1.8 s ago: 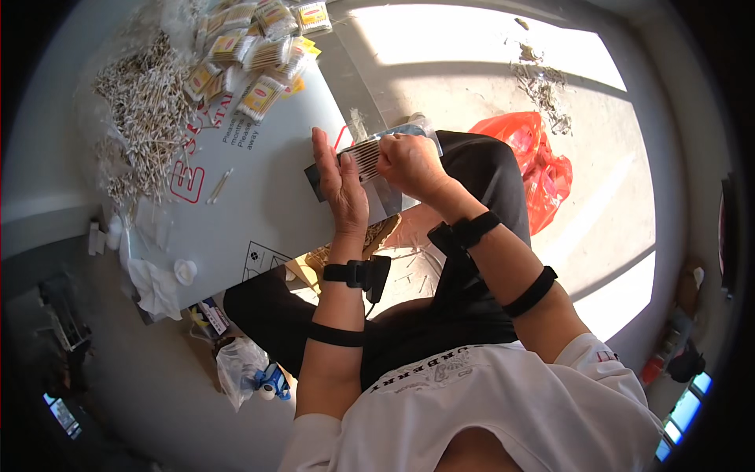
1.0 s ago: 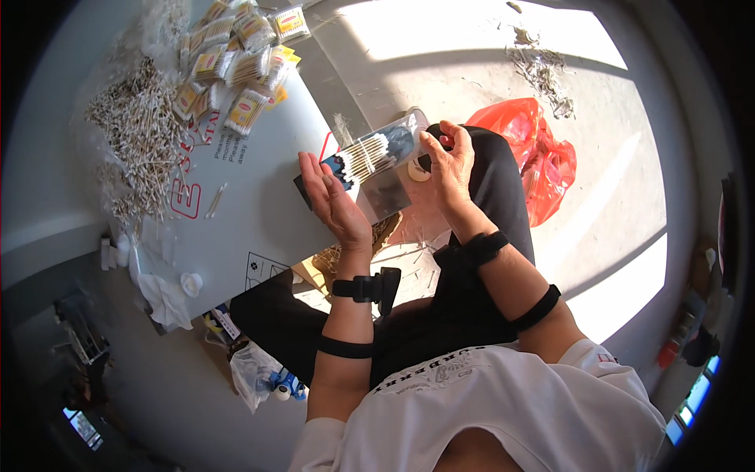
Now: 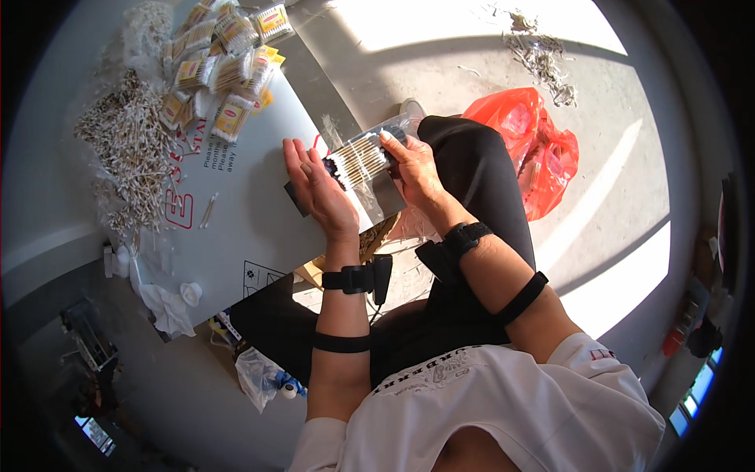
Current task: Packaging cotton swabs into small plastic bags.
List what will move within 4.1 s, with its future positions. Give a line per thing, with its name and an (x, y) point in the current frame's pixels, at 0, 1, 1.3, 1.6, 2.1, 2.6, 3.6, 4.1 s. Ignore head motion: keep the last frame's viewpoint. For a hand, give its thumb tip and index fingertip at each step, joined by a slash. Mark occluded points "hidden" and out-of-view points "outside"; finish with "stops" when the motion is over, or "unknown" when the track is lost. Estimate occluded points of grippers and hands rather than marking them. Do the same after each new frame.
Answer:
bunch of cotton swabs: (353, 165) (369, 159) (365, 160) stops
yellow paper label: hidden hidden hidden hidden hidden (261, 103) (255, 107) (255, 117)
left hand: (300, 162)/(283, 141) (386, 182)/(347, 136) unknown
right hand: (382, 131)/(378, 141) (383, 127)/(380, 141) (371, 130)/(372, 141) (390, 126)/(383, 139) (401, 130)/(391, 142) (394, 133)/(388, 144) (389, 134)/(387, 145) (386, 137)/(382, 142)

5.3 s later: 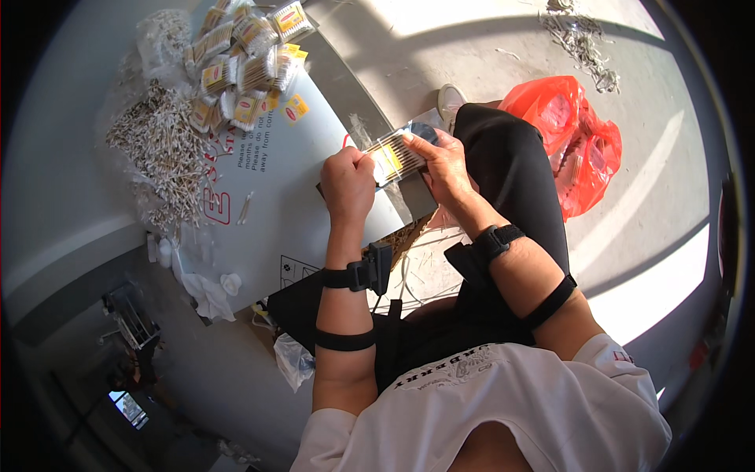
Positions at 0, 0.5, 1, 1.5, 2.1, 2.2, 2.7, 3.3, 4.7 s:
yellow paper label: (387, 160) (389, 160) (385, 159) (389, 160) (393, 161) (394, 160) (401, 154) stops
left hand: (370, 157)/(364, 168) (373, 159)/(354, 160) (402, 179)/(349, 151) unknown
right hand: (404, 136)/(403, 132) (408, 134)/(406, 137) (408, 129)/(404, 143) (410, 126)/(403, 140) (402, 135)/(401, 145) (402, 136)/(401, 145) (450, 120)/(461, 107) (240, 172)/(235, 160) (243, 131)/(249, 126)

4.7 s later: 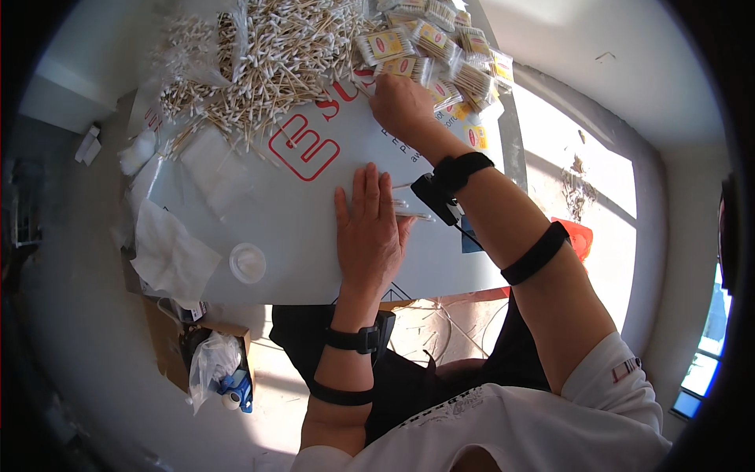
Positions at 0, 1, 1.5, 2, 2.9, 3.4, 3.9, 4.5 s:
bunch of cotton swabs: (403, 208) (400, 209) (420, 213) (411, 213) (427, 222) stops
left hand: (409, 219)/(384, 174) (398, 223)/(380, 177) (400, 215)/(374, 175) (396, 222)/(391, 182) (413, 238)/(404, 190) unknown
right hand: (378, 101)/(382, 102) (423, 207)/(422, 201) (439, 192)/(433, 171) (426, 216)/(431, 209) (446, 218)/(443, 204) (433, 232)/(437, 225) (434, 224)/(438, 220) (369, 120)/(380, 115)

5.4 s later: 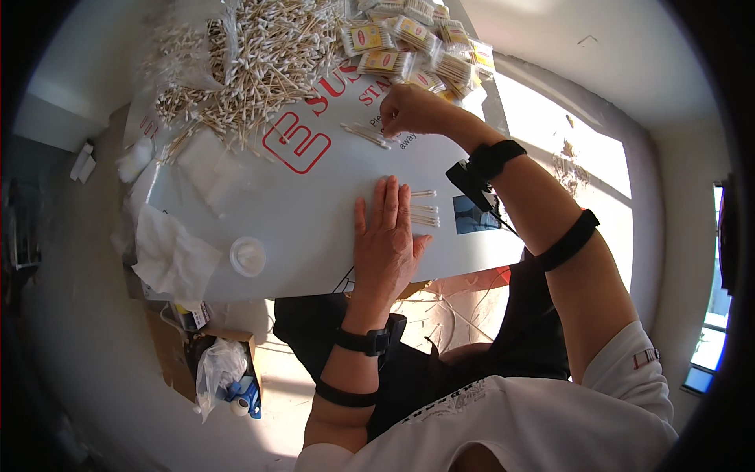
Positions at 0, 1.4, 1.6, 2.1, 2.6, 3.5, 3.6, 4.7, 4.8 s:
left hand: (425, 239)/(404, 185) (396, 171)/(394, 146) (394, 182)/(391, 157) (410, 215)/(394, 172) (416, 246)/(401, 194) (415, 244)/(400, 193) (416, 244)/(401, 193) (429, 251)/(409, 196) (430, 253)/(409, 197)
right hand: (386, 136)/(389, 129) (442, 163)/(430, 147) (446, 175)/(434, 158) (444, 196)/(441, 182) (431, 221)/(433, 217) (430, 217)/(430, 208) (430, 217)/(429, 207) (341, 91)/(354, 81) (328, 83)/(344, 76)

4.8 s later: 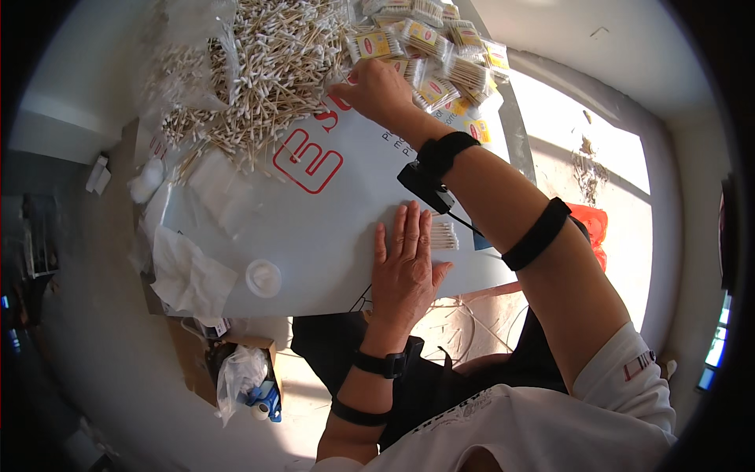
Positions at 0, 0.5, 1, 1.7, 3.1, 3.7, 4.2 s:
left hand: (448, 266)/(425, 211) (449, 265)/(425, 211) (449, 263)/(427, 207) (447, 262)/(424, 207) (444, 258)/(421, 207) (443, 253)/(420, 205) (411, 205)/(399, 175)
right hand: (337, 94)/(354, 84) (366, 135)/(371, 128) (405, 166)/(413, 155) (413, 122)/(412, 121) (434, 201)/(436, 194) (436, 192)/(436, 191) (453, 205)/(446, 184)

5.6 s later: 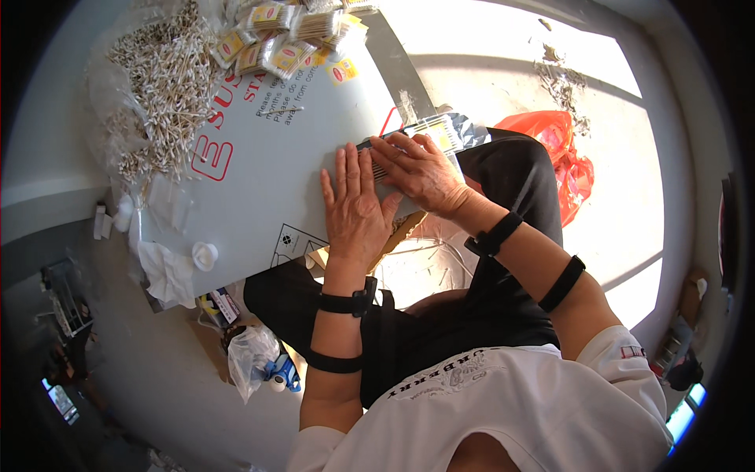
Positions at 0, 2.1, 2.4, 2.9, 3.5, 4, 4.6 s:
bunch of cotton swabs: (379, 162) hidden (393, 152) (405, 148) (397, 150) (398, 150) (403, 147)
small clear plastic bag: (459, 132) (431, 138) stops
right hand: (387, 183)/(373, 150) (431, 106)/(439, 102) (432, 107)/(433, 108) (444, 100)/(446, 95) (443, 114)/(437, 121) stops

